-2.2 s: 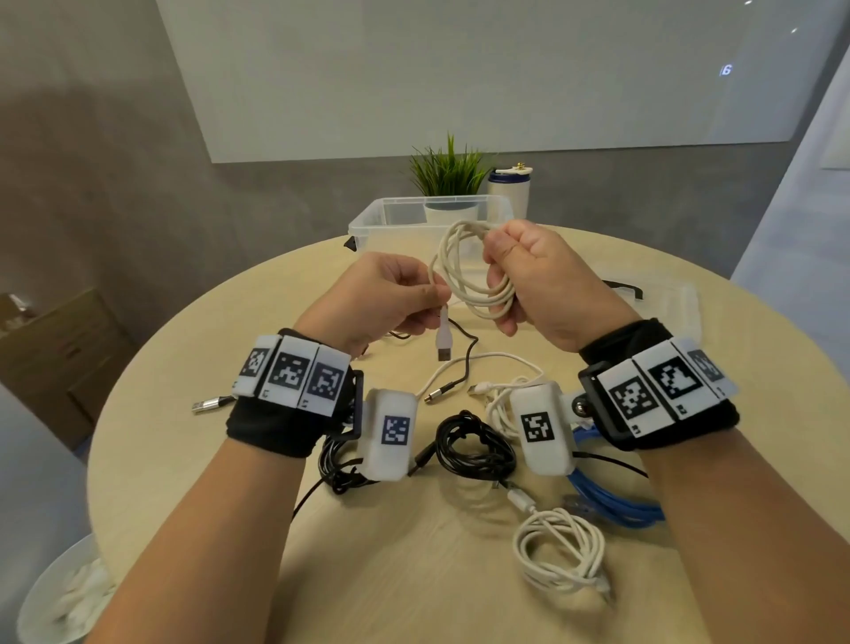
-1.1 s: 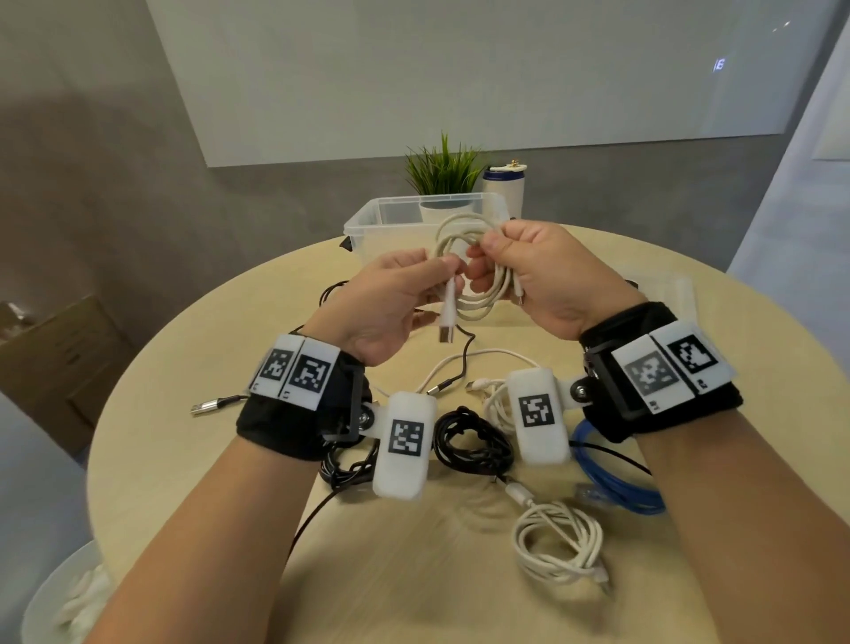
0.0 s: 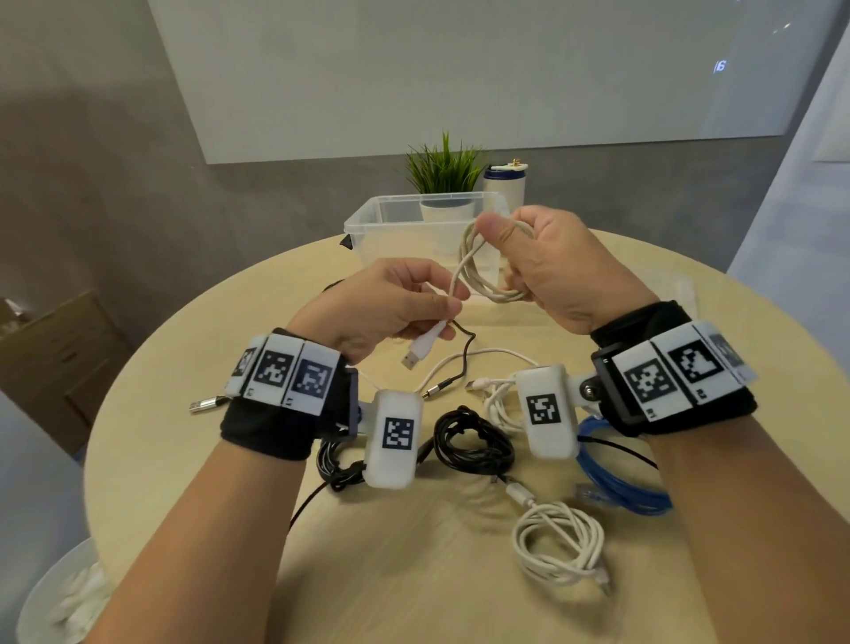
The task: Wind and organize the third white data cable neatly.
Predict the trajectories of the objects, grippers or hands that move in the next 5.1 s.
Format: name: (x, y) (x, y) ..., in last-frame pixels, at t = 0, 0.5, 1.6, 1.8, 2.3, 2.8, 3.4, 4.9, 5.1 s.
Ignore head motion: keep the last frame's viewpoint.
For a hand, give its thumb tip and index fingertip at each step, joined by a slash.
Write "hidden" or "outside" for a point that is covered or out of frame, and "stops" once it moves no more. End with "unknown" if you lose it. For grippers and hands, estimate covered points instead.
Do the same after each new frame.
coiled off-white USB cable: (489, 263) (480, 273) (458, 271) (456, 270) (457, 259) (469, 251) (458, 263) (478, 266) (475, 269)
left hand: (461, 307)/(464, 302) (438, 254)/(428, 255) (400, 247)/(399, 265) (398, 239)/(399, 250) (424, 229)/(440, 246) (466, 280)/(474, 282) (446, 287)/(453, 290) (449, 289)/(475, 264) (445, 292)/(470, 274)
right hand: (478, 211)/(483, 246) (472, 213)/(477, 265) (466, 247)/(449, 257) (468, 251)/(455, 251) (476, 247)/(473, 245) (489, 235)/(483, 234) (480, 250)/(476, 237) (496, 216)/(483, 254) (487, 231)/(476, 257)

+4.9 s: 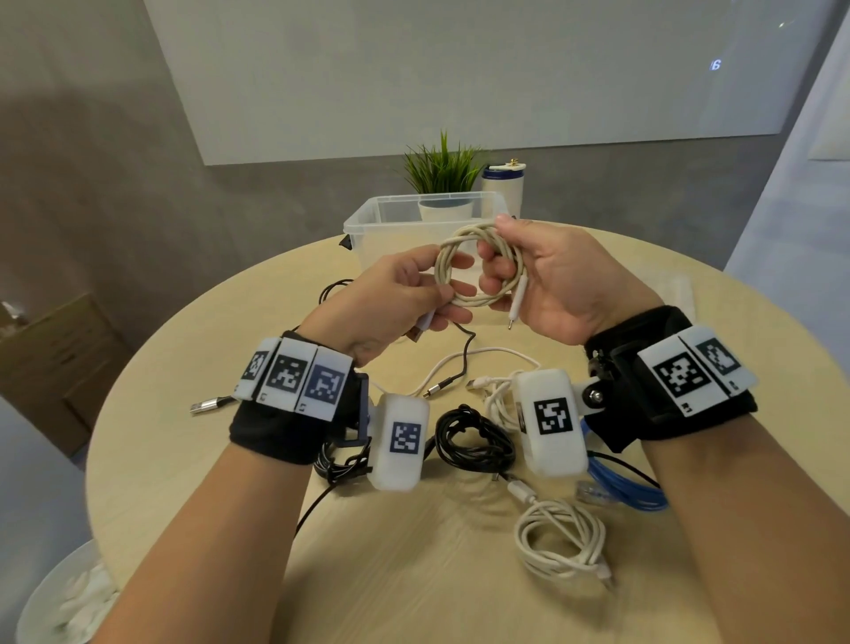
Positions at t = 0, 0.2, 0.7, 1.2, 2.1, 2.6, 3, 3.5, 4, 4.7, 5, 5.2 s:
coiled off-white USB cable: (478, 266) (475, 268) (453, 281) (464, 291) (458, 269) (466, 263) (467, 263) (465, 296) (459, 274) (460, 293) stops
left hand: (449, 289)/(475, 263) (445, 292)/(470, 273) (447, 227)/(452, 261) (461, 254)/(450, 301) (436, 226)/(442, 267) (443, 219)/(450, 263) (437, 217)/(445, 264) (455, 225)/(479, 274) (447, 241)/(455, 264) (444, 268)/(459, 276) (447, 246)/(458, 267) (440, 247)/(458, 266)
right hand: (496, 215)/(483, 253) (486, 230)/(477, 256) (470, 248)/(443, 256) (494, 232)/(488, 259) (467, 259)/(469, 248) (475, 247)/(481, 234) (475, 240)/(479, 230) (464, 263)/(463, 254) (470, 270)/(479, 260) (467, 273)/(454, 273) stops

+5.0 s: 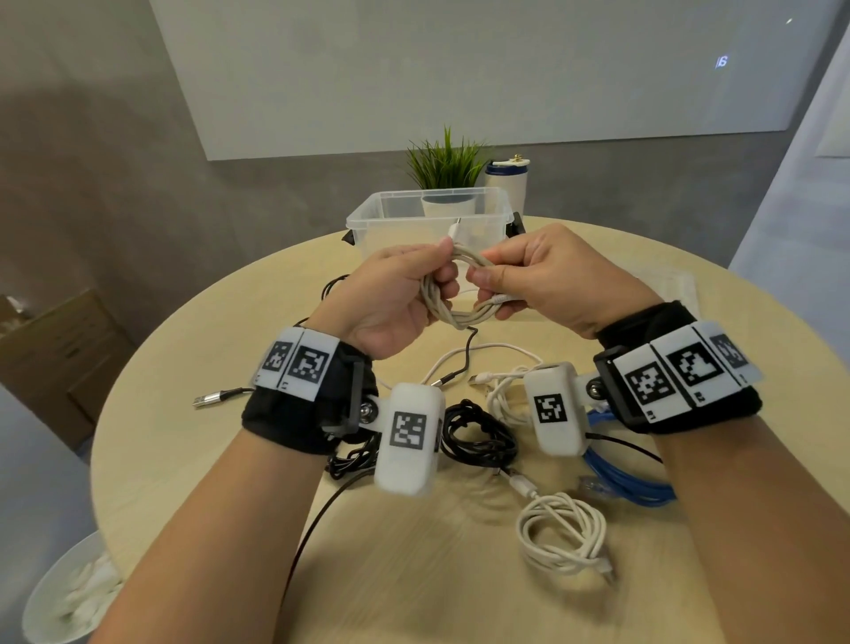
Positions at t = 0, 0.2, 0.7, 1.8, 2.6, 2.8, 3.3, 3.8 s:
coiled off-white USB cable: (461, 287) (460, 286) (455, 296) (474, 293) (472, 305) (481, 294) (488, 303) (474, 310)
left hand: (450, 241)/(461, 262) (442, 242)/(460, 261) (433, 261)/(445, 269) (451, 263)/(460, 267) (457, 282)/(462, 284) (440, 259)/(442, 265) (465, 275)/(475, 271) (459, 295)/(449, 292)
right hand: (471, 270)/(458, 270) (470, 267)/(456, 266) (461, 279)/(442, 272) (475, 270)/(460, 262) (460, 280)/(445, 278) (476, 263)/(469, 264) (479, 260)/(488, 260) (476, 273)/(467, 269)

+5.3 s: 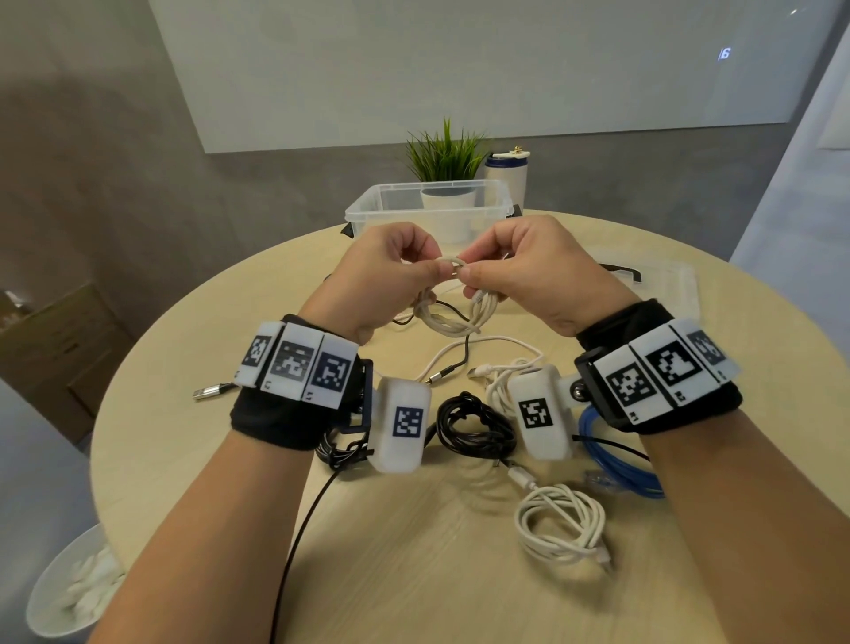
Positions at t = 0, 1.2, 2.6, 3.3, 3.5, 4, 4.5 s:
coiled off-white USB cable: (456, 297) (454, 274) (452, 242) (456, 258) (453, 259) stops
left hand: (457, 264)/(443, 266) (446, 252)/(434, 255) (419, 195)/(445, 231) (443, 217)/(461, 234) (442, 222)/(453, 231) (432, 233)/(445, 224) (447, 235)/(458, 229)
right hand: (457, 272)/(455, 266) (466, 250)/(460, 238) (500, 192)/(486, 182) (480, 224)/(474, 219) (477, 222)/(463, 214) (476, 226)/(461, 215) (469, 226)/(469, 213)

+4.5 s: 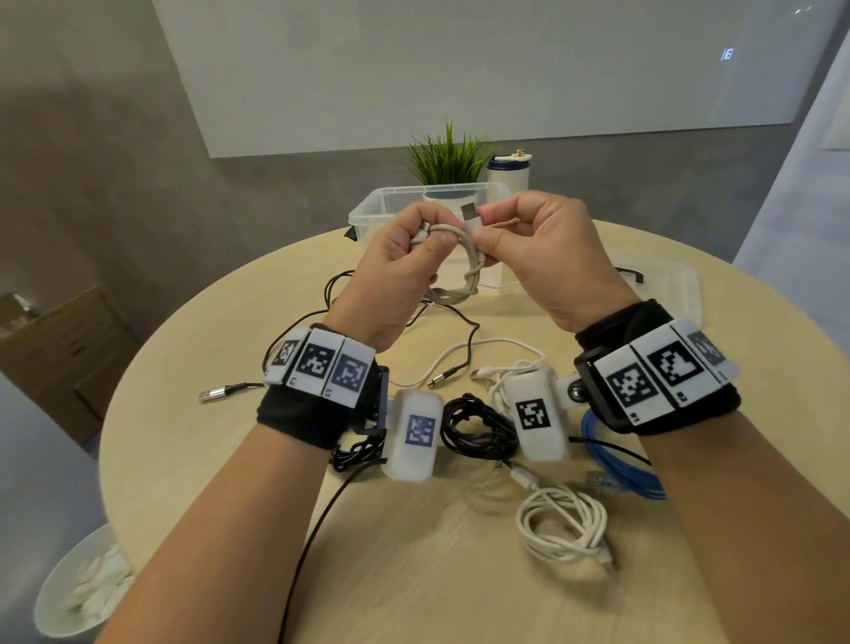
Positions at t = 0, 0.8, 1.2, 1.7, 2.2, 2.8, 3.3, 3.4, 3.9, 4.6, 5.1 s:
coiled off-white USB cable: (450, 263) (457, 271) (466, 273) (464, 272) (458, 270) (454, 278) (458, 274) (462, 273) (473, 276) (464, 276) (477, 259)
left hand: (449, 238)/(460, 232) (452, 234)/(450, 236) (448, 247)/(459, 246) (445, 241)/(460, 245) (452, 234)/(460, 236) (436, 250)/(458, 250) (435, 246)/(454, 248) (437, 249)/(454, 250) (444, 252)/(462, 251) (443, 247)/(461, 242) (443, 235)/(465, 227)
right hand: (471, 229)/(471, 217) (453, 248)/(449, 231) (463, 245)/(456, 237) (461, 241)/(453, 232) (459, 238)/(447, 241) (457, 254)/(446, 259) (458, 243)/(449, 239) (461, 243)/(450, 241) (472, 250)/(462, 250) (467, 256)/(463, 222) (482, 231)/(486, 222)

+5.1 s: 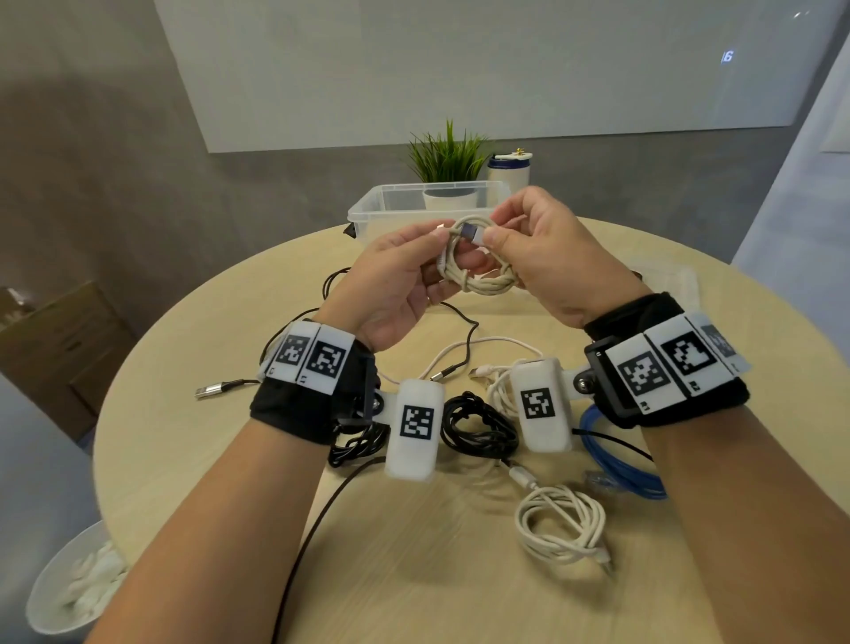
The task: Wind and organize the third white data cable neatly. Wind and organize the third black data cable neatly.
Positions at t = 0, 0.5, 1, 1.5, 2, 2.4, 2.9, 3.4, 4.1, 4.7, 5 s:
coiled off-white USB cable: (478, 256) (466, 282) (496, 299) (581, 336) (582, 358) (569, 351) stops
long loose black cable: (446, 305) (446, 305) (446, 305) (446, 305) (450, 305) (453, 306) (426, 301) (415, 300) (434, 250) (420, 247) (417, 264)
long loose white cable: (495, 339) (495, 339) (495, 339) (495, 339) (495, 339) (495, 339) (495, 339) (495, 339) (495, 339) (421, 205) (403, 211)
left hand: (443, 232)/(466, 224) (450, 242)/(463, 254) (461, 279)/(474, 279) (451, 381)/(424, 367) (453, 382)/(449, 378) (452, 375)/(440, 383) (442, 184)/(453, 214) (396, 190)/(410, 218) (444, 272)/(425, 263) (441, 163)/(438, 193) (428, 171)/(426, 192)
right hand: (483, 229)/(487, 220) (474, 251)/(470, 258) (498, 267)/(493, 281) (581, 294)/(590, 319) (576, 318)/(575, 328) (537, 314)/(523, 316) (479, 279)/(473, 288) (499, 201)/(484, 207) (492, 113)/(473, 113) (434, 213)/(435, 212) (435, 194)/(437, 210)

